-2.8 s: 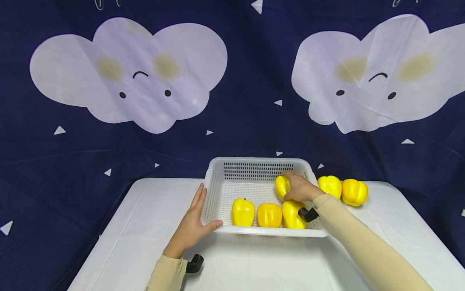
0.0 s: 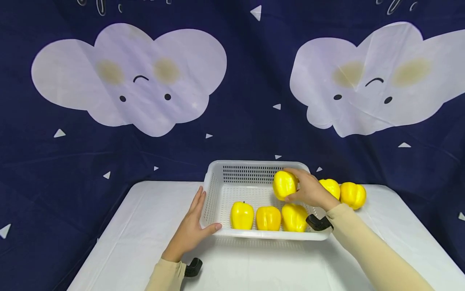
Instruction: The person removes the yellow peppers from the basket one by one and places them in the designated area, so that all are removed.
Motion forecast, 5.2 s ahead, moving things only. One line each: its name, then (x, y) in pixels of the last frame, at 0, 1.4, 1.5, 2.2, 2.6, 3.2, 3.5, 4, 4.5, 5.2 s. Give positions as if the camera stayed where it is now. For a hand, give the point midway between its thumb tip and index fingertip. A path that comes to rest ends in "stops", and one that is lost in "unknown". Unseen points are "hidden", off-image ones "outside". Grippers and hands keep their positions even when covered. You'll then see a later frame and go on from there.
yellow bell pepper: (285, 185) (316, 183) (318, 183) (336, 185) (344, 185) (356, 187) (363, 188) (371, 188) (378, 189) (383, 192)
right hand: (285, 185) (319, 183) (322, 183) (339, 186) (347, 186) (358, 187) (364, 188) (373, 188) (381, 189) (389, 193)

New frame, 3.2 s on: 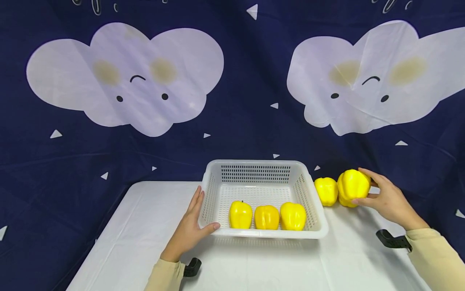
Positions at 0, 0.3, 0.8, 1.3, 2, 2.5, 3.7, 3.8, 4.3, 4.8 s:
yellow bell pepper: (354, 185) (360, 186) (368, 186) (375, 187) (381, 190) (381, 194) (376, 197) stops
right hand: (356, 186) (362, 186) (370, 186) (379, 187) (387, 191) (386, 195) (381, 197) (381, 197) (384, 193) (371, 182)

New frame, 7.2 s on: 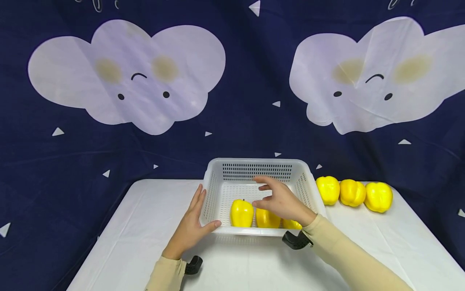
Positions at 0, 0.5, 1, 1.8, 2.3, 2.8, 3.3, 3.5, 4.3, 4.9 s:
yellow bell pepper: (242, 213) (242, 213) (242, 213) (238, 214) (236, 214) (235, 214) (233, 207) (234, 203) (247, 192) (264, 189)
right hand: (254, 191) (245, 191) (242, 200) (237, 216) (237, 218) (236, 218) (236, 208) (235, 204) (248, 191) (265, 189)

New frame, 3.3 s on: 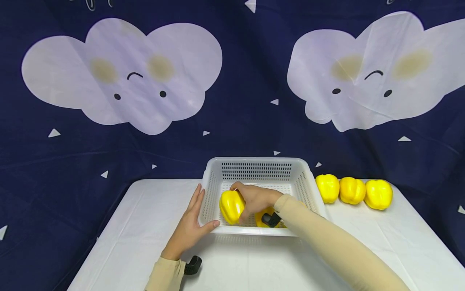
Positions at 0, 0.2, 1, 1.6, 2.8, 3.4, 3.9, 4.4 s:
yellow bell pepper: (232, 207) (233, 203) (245, 191) (262, 188) (311, 197) (331, 199) (340, 203) (343, 210)
right hand: (235, 207) (235, 204) (247, 191) (264, 188) (314, 197) (336, 199) (346, 201) (349, 209)

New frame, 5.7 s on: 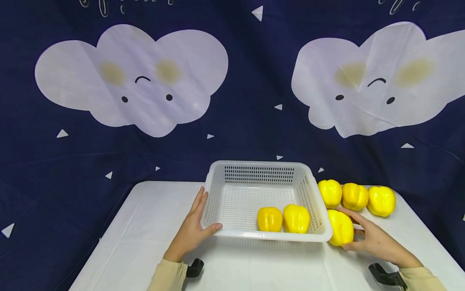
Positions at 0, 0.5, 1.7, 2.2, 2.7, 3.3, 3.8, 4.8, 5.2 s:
right hand: (340, 228) (340, 228) (344, 208) (325, 194) (308, 188) (285, 188) (273, 195) (268, 218) (264, 222)

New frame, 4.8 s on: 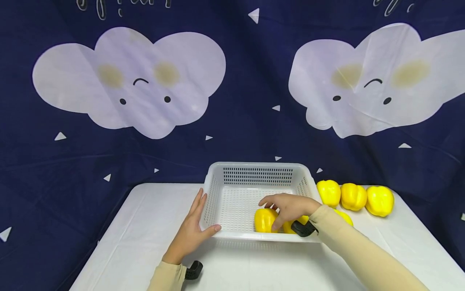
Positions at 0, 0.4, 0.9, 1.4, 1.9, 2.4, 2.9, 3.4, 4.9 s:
golden yellow bell pepper: (267, 221) (264, 220) (259, 216) (259, 216) (259, 215) (258, 209) (260, 204) (264, 200) (303, 201)
right hand: (267, 219) (263, 223) (259, 218) (260, 220) (259, 218) (258, 212) (259, 206) (264, 200) (307, 201)

